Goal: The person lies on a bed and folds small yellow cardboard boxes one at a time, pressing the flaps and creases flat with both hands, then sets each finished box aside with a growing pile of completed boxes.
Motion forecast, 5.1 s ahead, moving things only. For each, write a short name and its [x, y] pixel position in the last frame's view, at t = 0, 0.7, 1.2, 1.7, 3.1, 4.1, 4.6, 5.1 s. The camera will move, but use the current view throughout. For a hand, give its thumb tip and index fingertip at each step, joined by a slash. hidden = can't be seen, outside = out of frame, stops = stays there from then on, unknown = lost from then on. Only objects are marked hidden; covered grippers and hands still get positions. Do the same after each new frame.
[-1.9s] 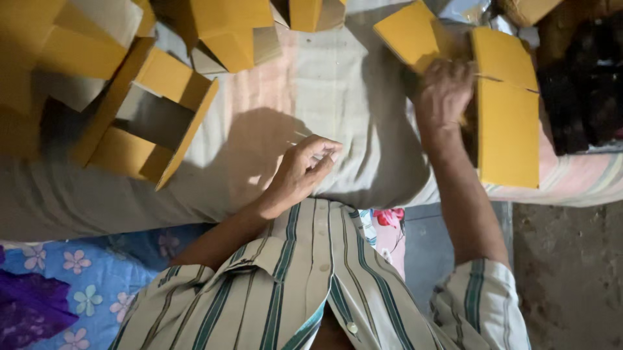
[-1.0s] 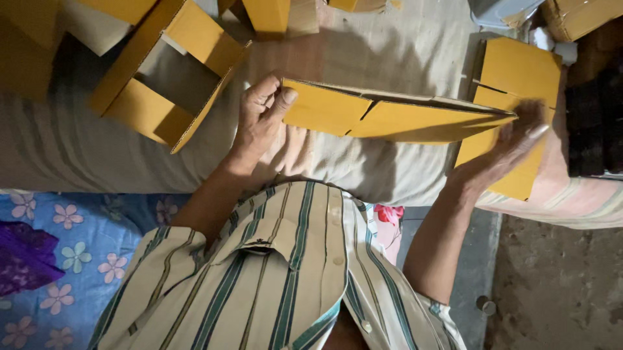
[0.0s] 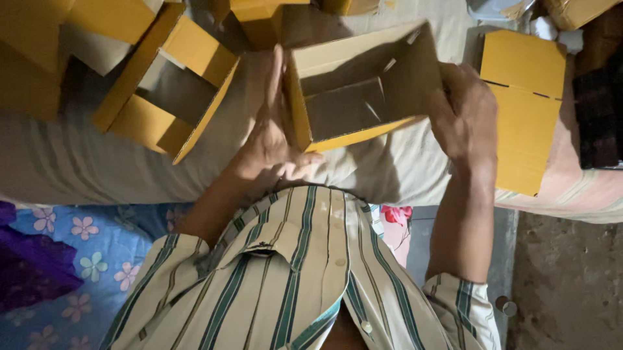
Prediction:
left hand: [318, 158]/[276, 57] [332, 123]/[339, 72] [319, 80]/[297, 22] [333, 70]/[328, 43] [342, 41]/[331, 29] [335, 119]/[345, 85] [331, 113]/[348, 80] [327, 124]/[349, 65]
right hand: [431, 85]/[430, 71] [405, 127]/[402, 105] [409, 104]/[458, 62] [361, 81]/[375, 48] [406, 56]/[413, 53] [361, 119]/[366, 92] [358, 124]/[370, 88] [317, 161]/[362, 79]

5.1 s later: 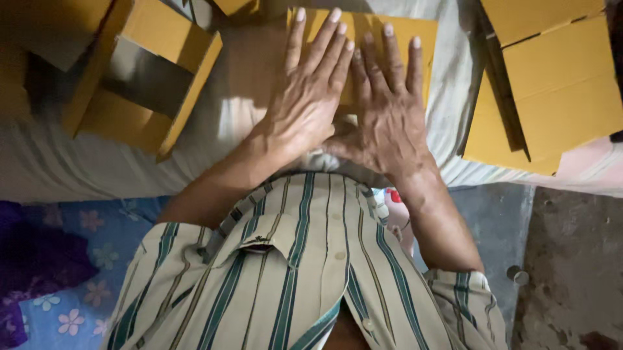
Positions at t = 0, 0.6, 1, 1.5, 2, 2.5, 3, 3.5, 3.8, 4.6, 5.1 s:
small yellow cardboard box: [358, 64] [362, 63] [361, 65] [360, 71] [361, 84] [359, 61] [353, 72] [353, 77] [356, 81] stops
left hand: [326, 103]/[346, 36] [338, 129]/[320, 46] [357, 12]/[348, 7] [359, 28]/[348, 20] [322, 62]/[297, 18] [330, 147]/[343, 74] [317, 114]/[326, 105] [317, 72]/[279, 10] [330, 74]/[327, 31] [300, 87]/[316, 36] [296, 84]/[306, 27]
right hand: [314, 147]/[361, 51] [360, 115]/[409, 54] [361, 30]/[369, 12] [393, 28]/[409, 31] [403, 66]/[420, 48] [421, 119]/[438, 84] [389, 139]/[405, 97] [396, 102]/[441, 60] [390, 87]/[407, 56] [334, 67]/[366, 23] [300, 58]/[326, 33]

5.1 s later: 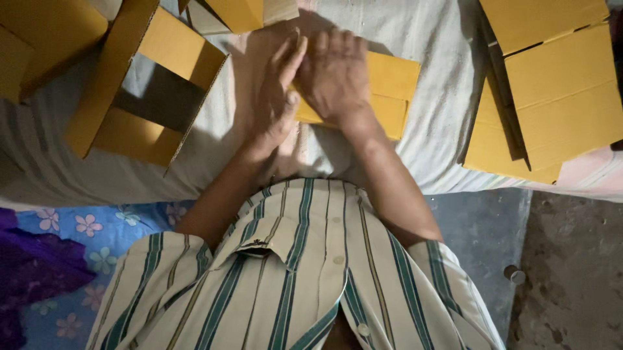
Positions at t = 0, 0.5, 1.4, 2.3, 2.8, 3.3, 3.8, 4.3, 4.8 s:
left hand: [295, 90]/[305, 32] [357, 66]/[344, 25] [332, 38]/[317, 37] [362, 41]/[351, 37] [358, 43]/[355, 33] [357, 43]/[351, 32] [336, 147]/[354, 76] [312, 132]/[314, 70] [330, 123]/[320, 69]
right hand: [299, 62]/[325, 36] [344, 65]/[359, 31] [363, 48]/[375, 51] [358, 50]/[368, 44] [352, 47]/[356, 35] [349, 49]/[356, 41] [332, 132]/[369, 63] [364, 129]/[398, 78] [375, 126]/[403, 80]

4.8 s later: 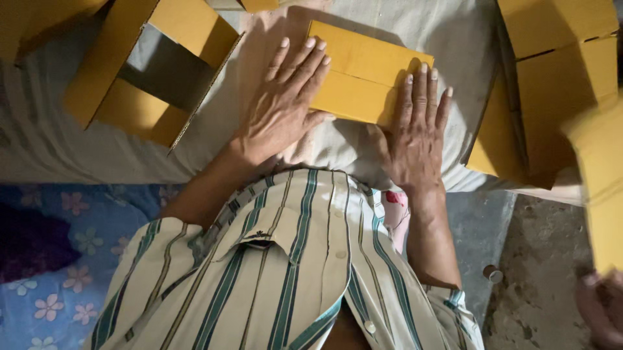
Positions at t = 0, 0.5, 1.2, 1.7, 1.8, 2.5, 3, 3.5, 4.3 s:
small yellow cardboard box: [366, 76] [362, 74] [359, 71] [361, 72] [359, 72] [374, 99] hidden hidden hidden
yellow cardboard box: [602, 183] [602, 183] [602, 183] [602, 183] [602, 183] [602, 183] [602, 183] [541, 84] outside
left hand: [332, 113]/[326, 57] [362, 35]/[346, 16] [336, 43]/[331, 2] [344, 42]/outside [335, 40]/outside [336, 90]/[317, 27] unknown
right hand: [377, 120]/[409, 75] [370, 47]/[379, 38] [385, 61]/[414, 24] [388, 56]/[411, 23] [401, 59]/[423, 31] [456, 96]/[443, 67] [419, 103]/[417, 79] [470, 83]/[574, 26] outside

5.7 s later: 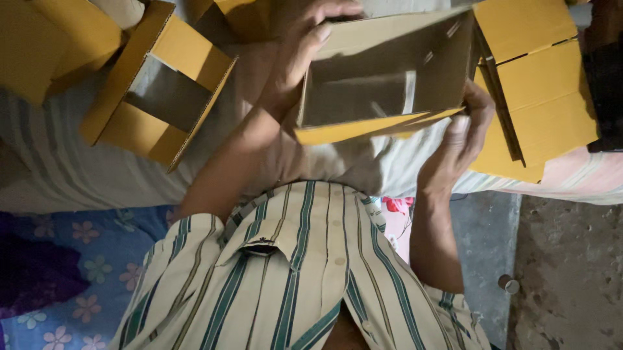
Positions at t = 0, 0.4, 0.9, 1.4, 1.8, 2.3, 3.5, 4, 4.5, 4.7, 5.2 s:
yellow cardboard box: [385, 78] [381, 70] [376, 78] [370, 81] [367, 83] [369, 81] [363, 80] [363, 80] [364, 82] stops
left hand: [327, 29]/[351, 13] [299, 75]/[294, 2] [320, 122]/[325, 70] [320, 72]/[305, 20] [331, 66]/[331, 52] [326, 46]/[320, 6] [354, 37]/[344, 9] [346, 45]/[365, 12] [352, 99]/[354, 55] [341, 132]/[341, 76] [315, 111]/[301, 75]
right hand: [461, 119]/[459, 90] [429, 148]/[485, 80] [412, 135]/[403, 98] [420, 104]/[461, 58] [412, 86]/[415, 60] [403, 72]/[437, 35] [372, 50]/[387, 33] [366, 48]/[366, 32] [350, 97]/[378, 49] [348, 123]/[382, 76] [370, 120]/[402, 101]

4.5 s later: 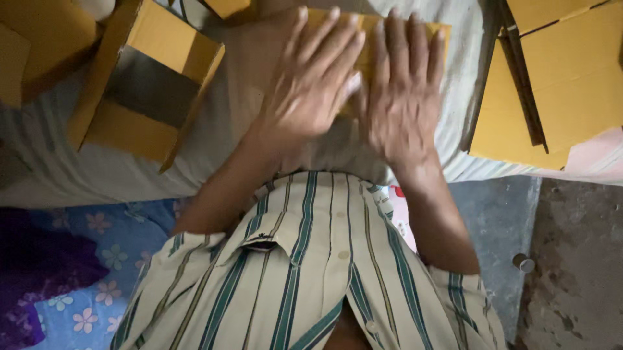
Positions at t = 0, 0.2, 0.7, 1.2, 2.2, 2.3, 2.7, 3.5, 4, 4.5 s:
yellow cardboard box: [368, 64] [371, 69] [371, 68] [369, 65] [368, 58] [366, 60] [352, 84] [359, 111] [367, 84] [361, 96]
left hand: [355, 82]/[357, 32] [344, 119]/[342, 57] [317, 96]/[300, 58] [313, 91]/[322, 71] [349, 48]/[325, 5] [350, 47]/outside [307, 69]/[300, 30] [317, 186]/[329, 120] [332, 134]/[343, 105] [316, 136]/[335, 125]
right hand: [353, 80]/[384, 25] [352, 108]/[388, 55] [377, 103]/[411, 82] [391, 102]/[398, 80] [389, 51]/[437, 7] [385, 58]/[428, 11] [398, 77]/[424, 48] [411, 180]/[423, 104] [400, 134]/[446, 77] [385, 149]/[380, 115]

